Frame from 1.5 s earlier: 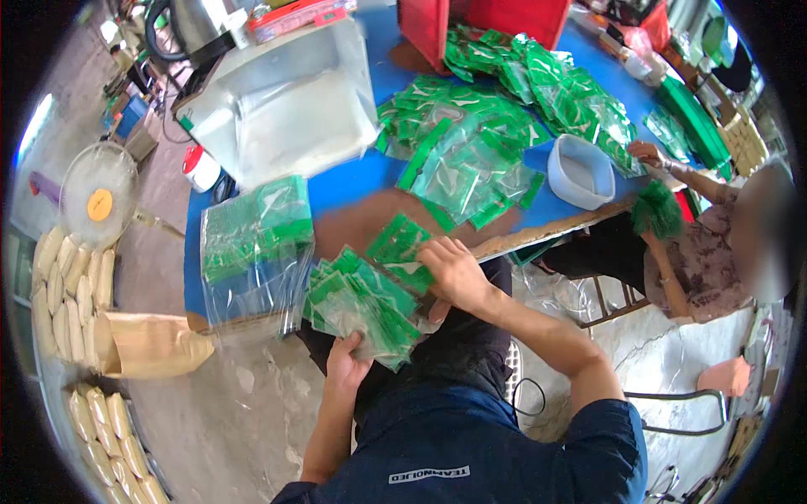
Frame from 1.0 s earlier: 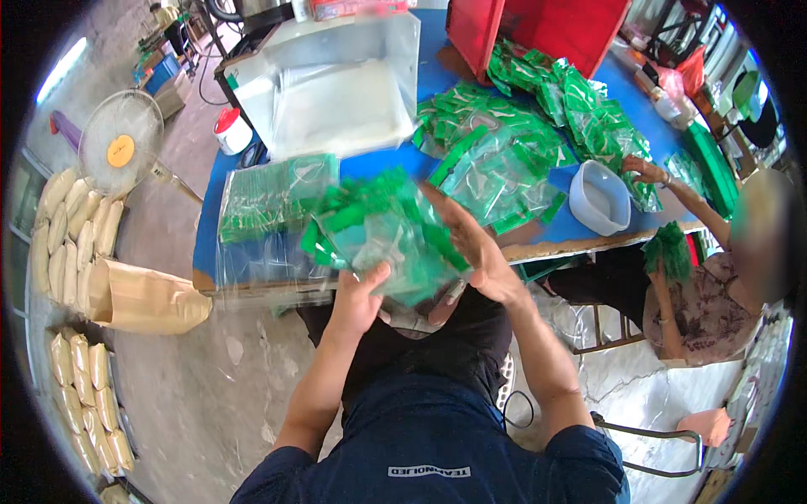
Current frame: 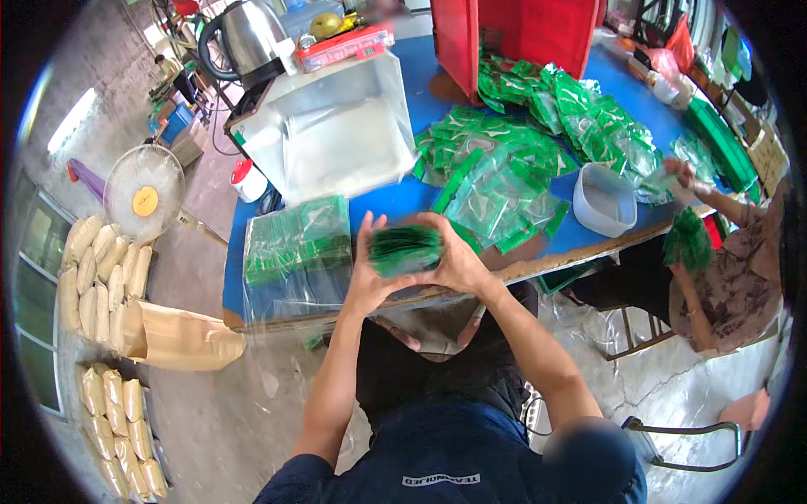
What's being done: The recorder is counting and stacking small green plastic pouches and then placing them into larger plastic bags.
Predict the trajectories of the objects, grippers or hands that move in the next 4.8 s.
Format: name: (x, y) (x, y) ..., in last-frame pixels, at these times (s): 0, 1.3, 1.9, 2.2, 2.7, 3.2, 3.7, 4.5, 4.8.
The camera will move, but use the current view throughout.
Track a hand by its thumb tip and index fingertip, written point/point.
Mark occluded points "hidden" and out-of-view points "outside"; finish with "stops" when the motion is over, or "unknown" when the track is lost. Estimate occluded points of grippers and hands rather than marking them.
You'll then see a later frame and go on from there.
stack of green pouches: (403, 249) (399, 304) (390, 325) (395, 307) (400, 305) (393, 330) (399, 318) (378, 305) (411, 251)
left hand: (414, 278)/(367, 214) (394, 329)/(406, 314) (380, 354)/(397, 326) (390, 338)/(409, 318) (385, 337)/(413, 309) (373, 366)/(387, 335) (388, 355)/(396, 329) (396, 344)/(381, 315) (418, 290)/(387, 230)
right hand: (411, 275)/(423, 213) (473, 228)/(484, 205) (447, 280)/(452, 242) (442, 292)/(432, 267) (451, 289)/(438, 286) (487, 275)/(486, 261) (456, 254)/(445, 244) (396, 348)/(414, 261) (420, 283)/(432, 211)

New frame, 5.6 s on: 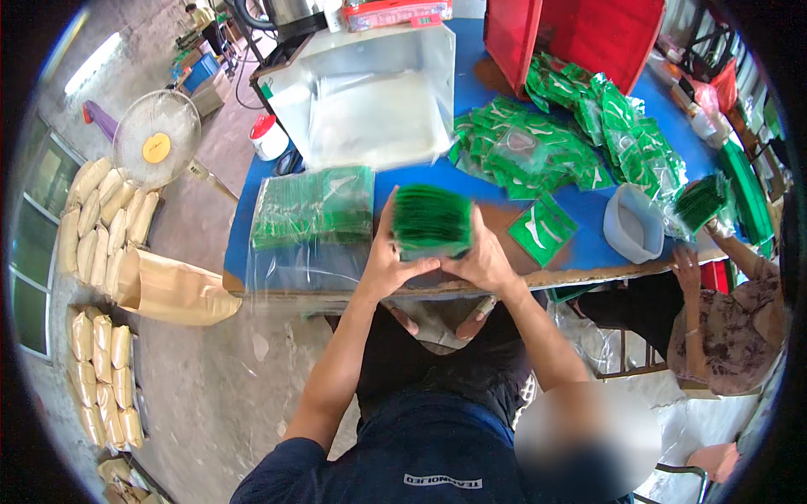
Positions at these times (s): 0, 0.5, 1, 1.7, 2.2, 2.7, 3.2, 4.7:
stack of green pouches: (431, 222) (443, 225) (419, 274) (431, 345) (458, 235) (466, 230) (444, 253) (391, 228)
large clear bag of green pouches: (311, 226) (311, 226) (311, 226) (311, 226) (311, 226) (315, 224) (325, 221) (365, 228)
left hand: (438, 262)/(400, 192) (445, 249)/(410, 199) (417, 309)/(422, 264) (413, 340)/(402, 287) (321, 289)/(317, 260) (293, 270)/(290, 262) (367, 243)/(364, 236) (322, 206)/(338, 194)
right hand: (437, 262)/(455, 203) (440, 266)/(458, 208) (479, 260)/(465, 262) (439, 362)/(446, 299) (458, 258)/(496, 215) (465, 254)/(499, 211) (465, 262)/(463, 226) (396, 193)/(418, 198)

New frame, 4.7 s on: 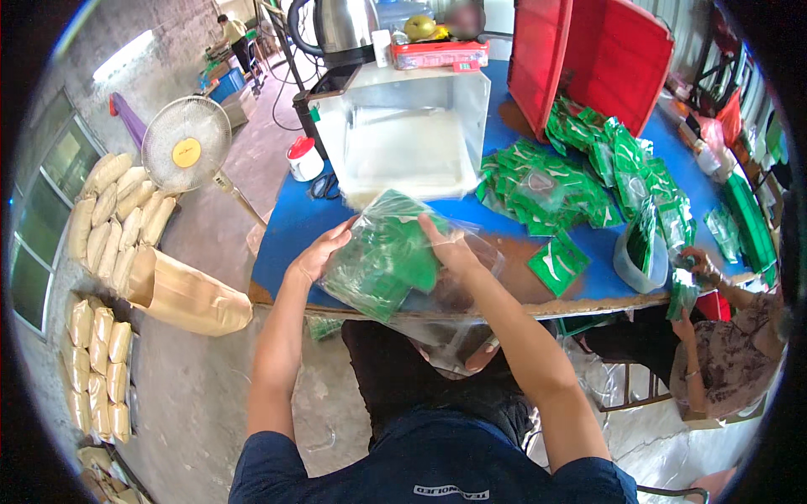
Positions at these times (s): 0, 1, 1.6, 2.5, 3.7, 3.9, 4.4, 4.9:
stack of green pouches: (414, 256) (434, 246) hidden hidden hidden hidden hidden hidden
large clear bag of green pouches: (388, 255) (418, 266) (427, 272) (421, 260) stops
left hand: (351, 230)/(364, 221) (392, 257)/(385, 218) (431, 276)/(441, 240) (383, 357)/(366, 345) (360, 244)/(332, 236) (364, 243)/(342, 236) (355, 247)/(342, 238) (388, 360)/(366, 347)
right hand: (422, 223)/(439, 229) (433, 288)/(458, 242) (413, 316)/(414, 305) (381, 325)/(371, 303) (381, 329)/(378, 302) (388, 331)/(381, 302) (390, 335)/(382, 305) (401, 354)/(390, 338)

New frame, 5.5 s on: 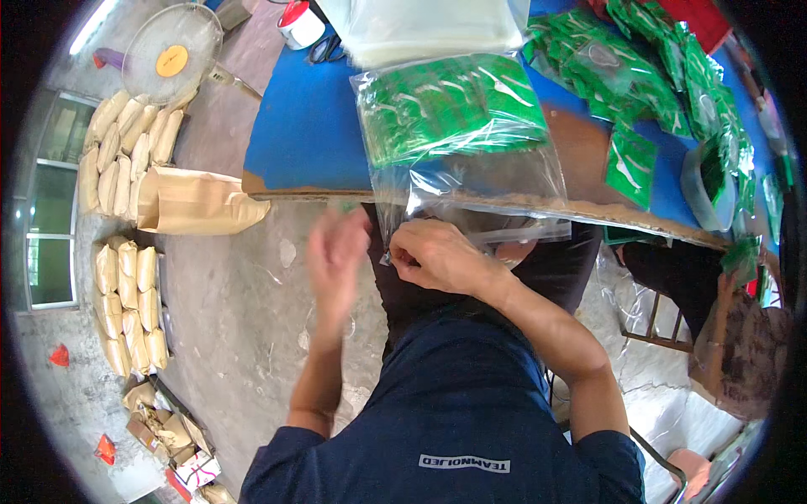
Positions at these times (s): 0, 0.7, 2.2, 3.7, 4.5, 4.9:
large clear bag of green pouches: (458, 129) (463, 134) (453, 79) (448, 157) (433, 197) (339, 294)
left hand: (355, 221)/(335, 197) (387, 94)/(357, 74) (283, 47)/(296, 44) (349, 119)/(330, 95) (354, 222)/(371, 210) (333, 286)/(362, 282)
right hand: (399, 263)/(402, 254) (608, 357)/(608, 365) (608, 34)/(598, 36) (529, 111)/(543, 90) (491, 161)/(516, 127) (452, 287)/(450, 258)

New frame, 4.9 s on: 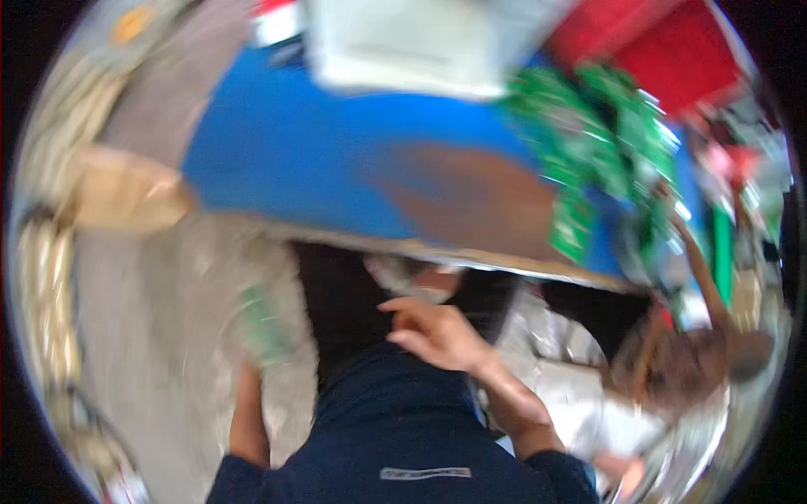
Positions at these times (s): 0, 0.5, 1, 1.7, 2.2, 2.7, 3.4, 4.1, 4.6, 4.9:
large clear bag of green pouches: (260, 325) (242, 254) stops
green plastic pouch: (571, 227) (543, 227) (428, 191) hidden hidden hidden hidden hidden hidden hidden
thin stack of green pouches: hidden hidden hidden (444, 200) (396, 219) (401, 217) (371, 234) (376, 246) (401, 212) (397, 234)
loose pile of green pouches: (562, 130) (562, 130) (562, 130) (562, 130) (542, 140) (533, 186) (532, 165) (526, 148) (551, 168) (551, 168)
left hand: (250, 314)/(279, 310) (275, 269)/(293, 278) (413, 208)/(409, 195) (436, 226)/(437, 211) (407, 252)/(399, 225) (409, 246)/(403, 227) (376, 261)/(371, 229) (384, 278)/(377, 246) (389, 238)/(399, 220) (390, 262)/(396, 247)
right hand: (393, 335)/(388, 304) (505, 277)/(530, 239) (490, 163)/(487, 165) (489, 220)/(467, 220) (517, 115)/(542, 102) (502, 191)/(549, 158) (476, 165)/(521, 137) (504, 145)/(544, 130) (421, 270)/(430, 228) (403, 314)/(409, 283)

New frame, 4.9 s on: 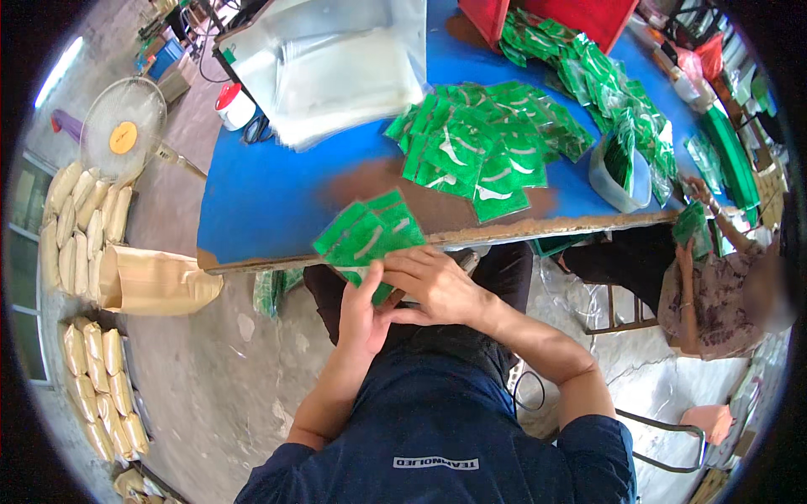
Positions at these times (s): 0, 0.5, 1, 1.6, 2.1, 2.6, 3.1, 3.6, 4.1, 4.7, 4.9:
thin stack of green pouches: (369, 239) (383, 247) (395, 250) (375, 250) (407, 245) (393, 250) (382, 261) (380, 270) (380, 250) (375, 264) (386, 291)
left hand: (372, 265)/(381, 254) (387, 276)/(391, 264) (394, 272)/(396, 261) (384, 274)/(389, 258) (413, 272)/(411, 251) (395, 283)/(394, 260) (383, 285)/(385, 259) (381, 295)/(386, 267) (382, 271)/(390, 253) (371, 292)/(381, 267) (395, 313)/(389, 270)
right hand: (388, 305)/(385, 276) (422, 268)/(417, 236) (474, 229)/(490, 198) (430, 254)/(422, 229) (452, 235)/(453, 216) (480, 168)/(487, 140) (477, 147)/(492, 121) (445, 168)/(469, 137) (430, 156)/(436, 149) (461, 203)/(476, 149) (457, 251)/(450, 235)

